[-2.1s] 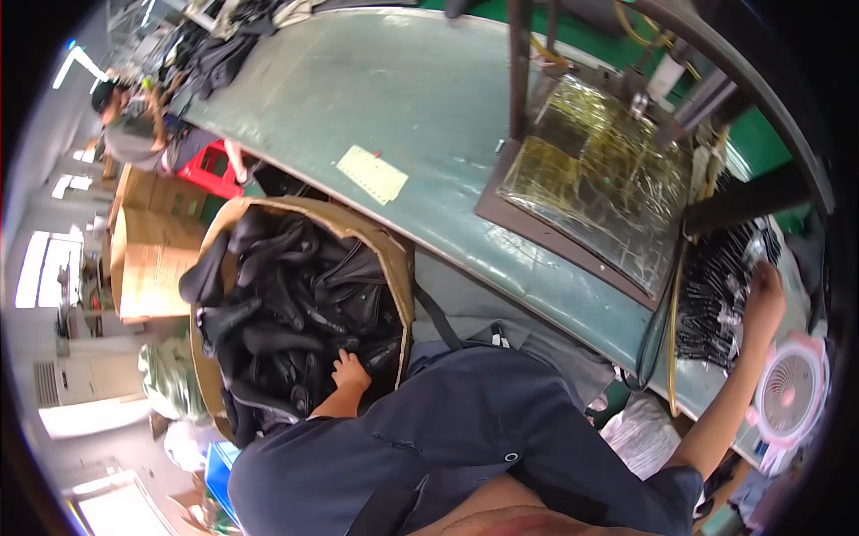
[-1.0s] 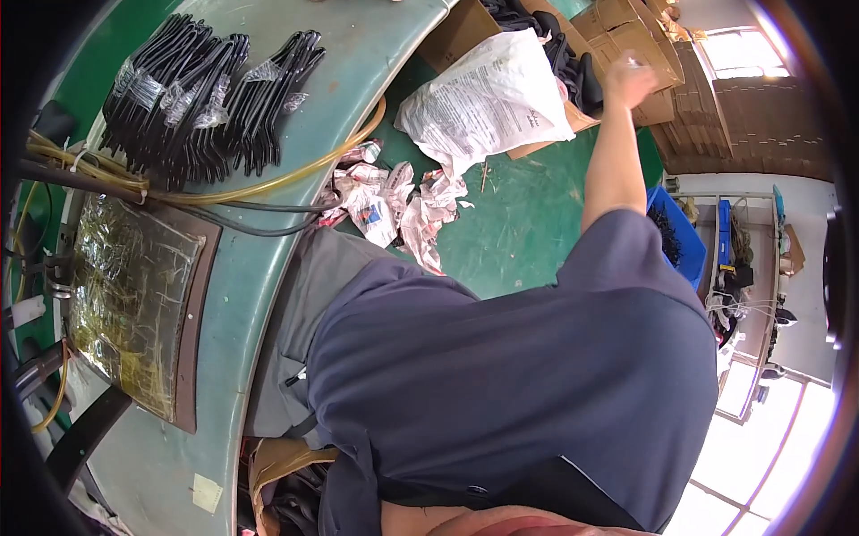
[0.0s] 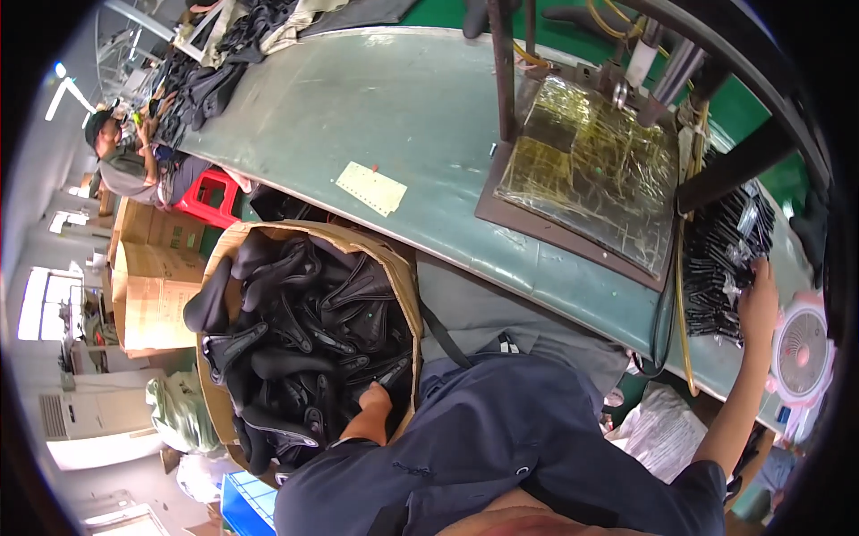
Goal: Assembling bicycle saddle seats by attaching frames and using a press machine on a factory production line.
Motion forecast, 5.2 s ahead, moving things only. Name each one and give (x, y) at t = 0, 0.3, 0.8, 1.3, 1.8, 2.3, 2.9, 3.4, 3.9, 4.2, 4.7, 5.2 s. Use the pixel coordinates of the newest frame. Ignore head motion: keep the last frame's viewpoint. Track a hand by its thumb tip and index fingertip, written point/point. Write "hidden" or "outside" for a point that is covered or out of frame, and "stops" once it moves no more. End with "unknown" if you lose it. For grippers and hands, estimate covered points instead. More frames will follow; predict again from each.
black bicycle saddle: (383, 375) (373, 367) (500, 207) (569, 260) (570, 270) (575, 274) (570, 280) (566, 264) (598, 224) (604, 176) (605, 157) (576, 199)
black metal saddle rail: hidden hidden (735, 276) (667, 307) (592, 285) (586, 293) (581, 292) (574, 270) (611, 211) (610, 164) (615, 138) (591, 182)
left hand: (385, 396)/(373, 387) (369, 373)/(364, 370) (484, 267)/(478, 264) (560, 224)/(564, 191) (550, 212)/(548, 194) (531, 196)/(548, 194) (538, 203)/(551, 200) (549, 204)/(557, 205) (577, 221)/(571, 206) (594, 196)/(581, 191) (592, 155)/(581, 144) (548, 180)/(546, 150)
right hand: (753, 291)/(754, 263) (752, 277)/(749, 239) (748, 296)/(750, 267) (648, 316)/(676, 269) (602, 283)/(603, 267) (595, 293)/(596, 278) (590, 287)/(592, 273) (592, 264)/(588, 251) (630, 209)/(650, 175) (614, 211)/(630, 178) (608, 164)/(641, 146) (623, 203)/(635, 164)

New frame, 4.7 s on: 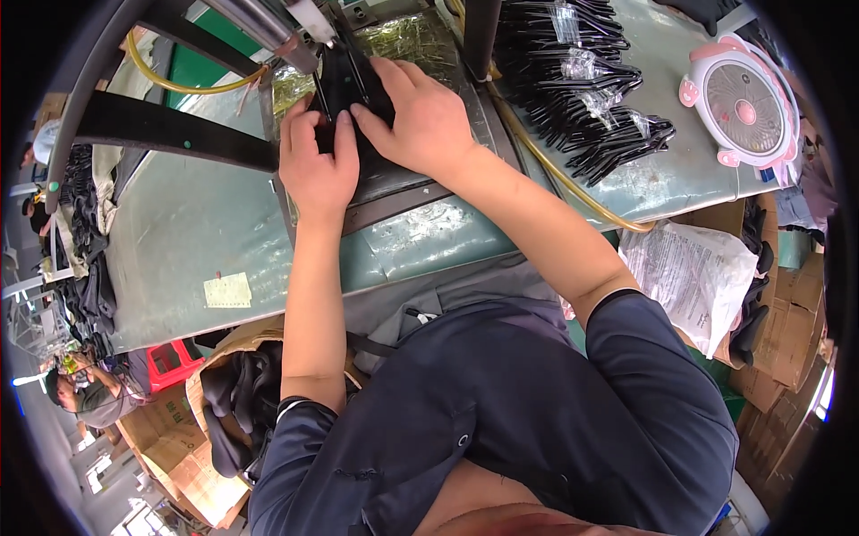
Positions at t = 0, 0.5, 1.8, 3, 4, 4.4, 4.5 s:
black bicycle saddle: (352, 105) (346, 175) hidden hidden hidden hidden hidden
black bicycle saddle: hidden hidden hidden (335, 399) (209, 331) (396, 234) (387, 234)
black metal saddle rail: (345, 80) (345, 148) hidden hidden hidden hidden hidden
black metal saddle rail: hidden hidden hidden (647, 149) (478, 168) (573, 173) (575, 213)
left hand: (339, 115)/(320, 117) (316, 179)/(299, 151) (394, 349)/(380, 342) (365, 410)/(346, 404) (263, 347)/(243, 351) (440, 216)/(427, 164) (374, 213)/(360, 170)
right hand: (357, 110)/(376, 60) (377, 144)/(364, 94) (651, 136)/(631, 99) (664, 167)/(643, 123) (491, 201)/(469, 140) (588, 197)/(584, 159) (584, 203)/(575, 180)

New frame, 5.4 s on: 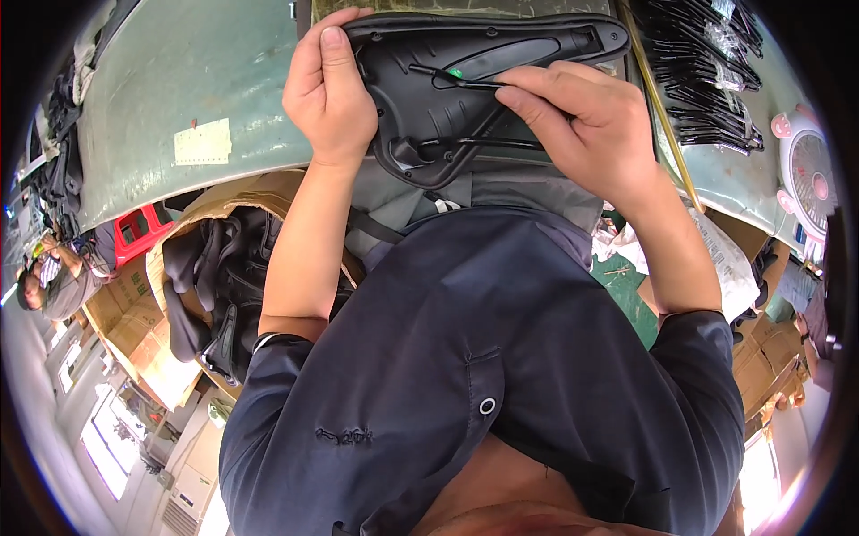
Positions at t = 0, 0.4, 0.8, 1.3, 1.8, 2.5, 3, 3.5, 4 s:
black bicycle saddle: (459, 91) (459, 97) (443, 99) outside outside (305, 113) hidden hidden hidden
black bicycle saddle: hidden hidden hidden hidden hidden hidden (200, 279) (198, 251) (204, 271)
black metal saddle rail: (494, 111) (478, 112) (458, 93) outside outside hidden hidden hidden hidden
left hand: (325, 32)/(349, 14) (325, 33)/(355, 14) (344, 28)/(363, 11) (441, 6)/(411, 2) outside (257, 128)/(291, 88) (225, 294)/(225, 293) (210, 280)/(201, 278) (196, 284)/(202, 281)
right hand: (508, 97)/(509, 81) (493, 95)/(496, 83) (446, 66)/(448, 51) (478, 1)/outside outside (422, 153)/(362, 44) (184, 75)/outside (669, 11)/outside (757, 122)/(759, 81)

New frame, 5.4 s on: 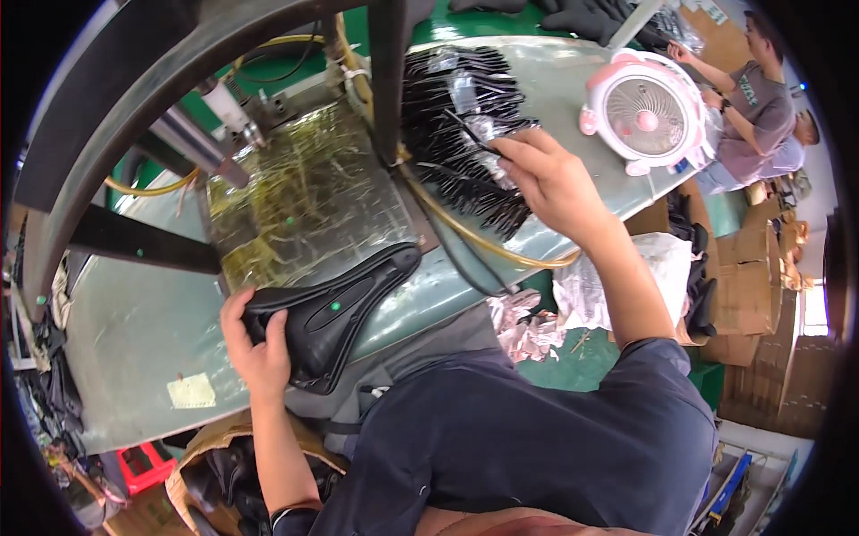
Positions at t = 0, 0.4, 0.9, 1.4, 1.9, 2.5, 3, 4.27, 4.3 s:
black bicycle saddle: (326, 315) (341, 298) (335, 305) (334, 311) (330, 309) (306, 241) (289, 219) (241, 371) (229, 375)
black metal saddle rail: (483, 147) (390, 304) (354, 314) (331, 322) (331, 308) (297, 216) (277, 194) hidden hidden
left hand: (275, 311)/(248, 291) (264, 284)/(260, 268) (247, 295)/(256, 276) (244, 295)/(255, 276) (250, 290)/(258, 273) (291, 280)/(264, 268) (280, 234)/(275, 246) (200, 381)/(211, 361) (193, 398)/(204, 376)
right hand: (504, 167)/(493, 148) (396, 290)/(383, 277) (359, 299)/(346, 292) (333, 308)/(323, 304) (318, 298)/(310, 294) (298, 266)/(303, 206) (300, 215)/(289, 183) (311, 366)/(256, 324) (299, 378)/(250, 336)

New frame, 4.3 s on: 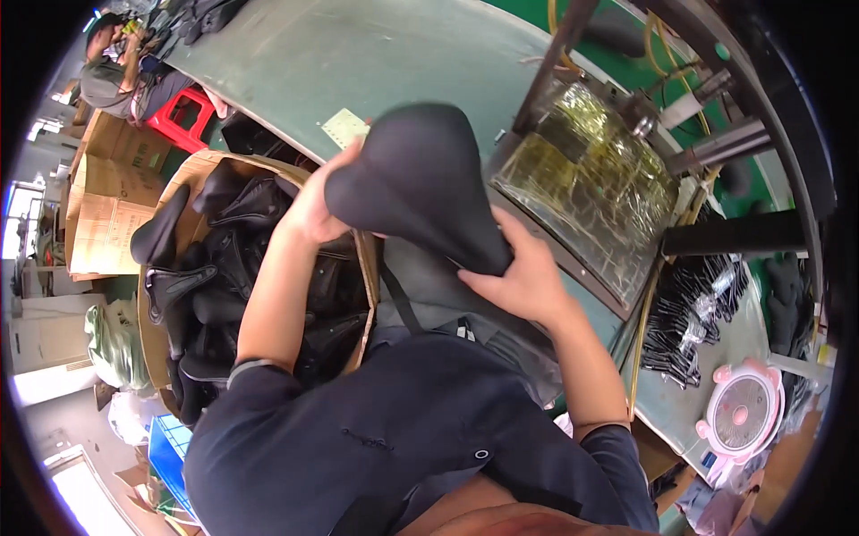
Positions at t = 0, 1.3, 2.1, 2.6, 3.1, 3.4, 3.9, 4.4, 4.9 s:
black bicycle saddle: hidden (198, 299) (541, 258) (589, 285) stops
black metal saddle rail: hidden hidden (696, 315) (612, 337) (595, 388) (621, 391) (625, 415) (637, 397) (659, 289)
clear plastic wrap scrap: hidden hidden (692, 332) (620, 344) (610, 394) (654, 408) (656, 449) (663, 439) (610, 398)
left hand: (361, 152)/(387, 155) (184, 294)/(185, 283) (528, 209)/(552, 198) (592, 303)/(634, 301) (592, 352)/(616, 361) (598, 348)/(626, 355) (597, 360)/(632, 361) (591, 364)/(624, 350) (618, 322)/(648, 303)
right hand: (472, 262)/(489, 196) (700, 335)/(714, 312) (680, 326)/(704, 307) (639, 342)/(641, 328) (620, 399)/(616, 386) (653, 424)/(649, 419) (671, 456)/(642, 463) (675, 449)/(640, 452) (615, 421)/(603, 431)

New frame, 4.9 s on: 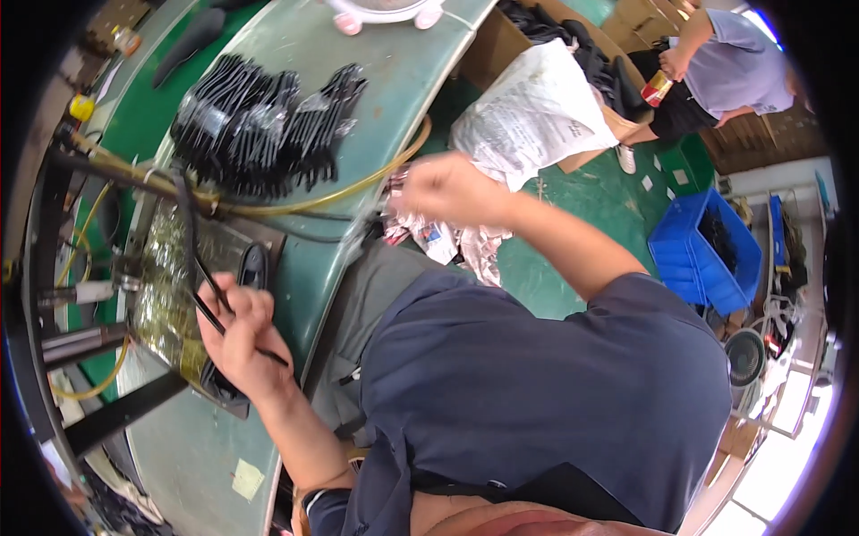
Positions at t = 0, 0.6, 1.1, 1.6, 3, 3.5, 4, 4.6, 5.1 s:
black bicycle saddle: (239, 335) (239, 335) (239, 335) (239, 335) (268, 346) (267, 352) (267, 355) (242, 347) (195, 320)
black metal saddle rail: (204, 275) (275, 250) (266, 260) (313, 265) (267, 347) (260, 367) (260, 354) (228, 350) (176, 313)
clear plastic wrap scrap: (373, 218) (611, 107) hidden hidden hidden hidden hidden hidden hidden
white woven sack: (534, 114) (538, 113) (517, 107) (526, 113) (326, 235) stops
left hand: (251, 310)/(226, 271) (290, 293)/(269, 262) (287, 299)/(263, 271) (300, 315)/(278, 288) (211, 384)/(209, 364) (212, 385)/(212, 365) (224, 369)/(220, 358) (239, 360)/(225, 368) (199, 332)/(202, 341)
right hand: (403, 199)/(424, 203) (612, 105)/(616, 112) (572, 119)/(573, 127) (573, 97)/(571, 96) (289, 357)/(246, 337) (254, 352)/(242, 351) (255, 341)/(247, 343) (219, 349)/(193, 351) (208, 312)/(179, 293)

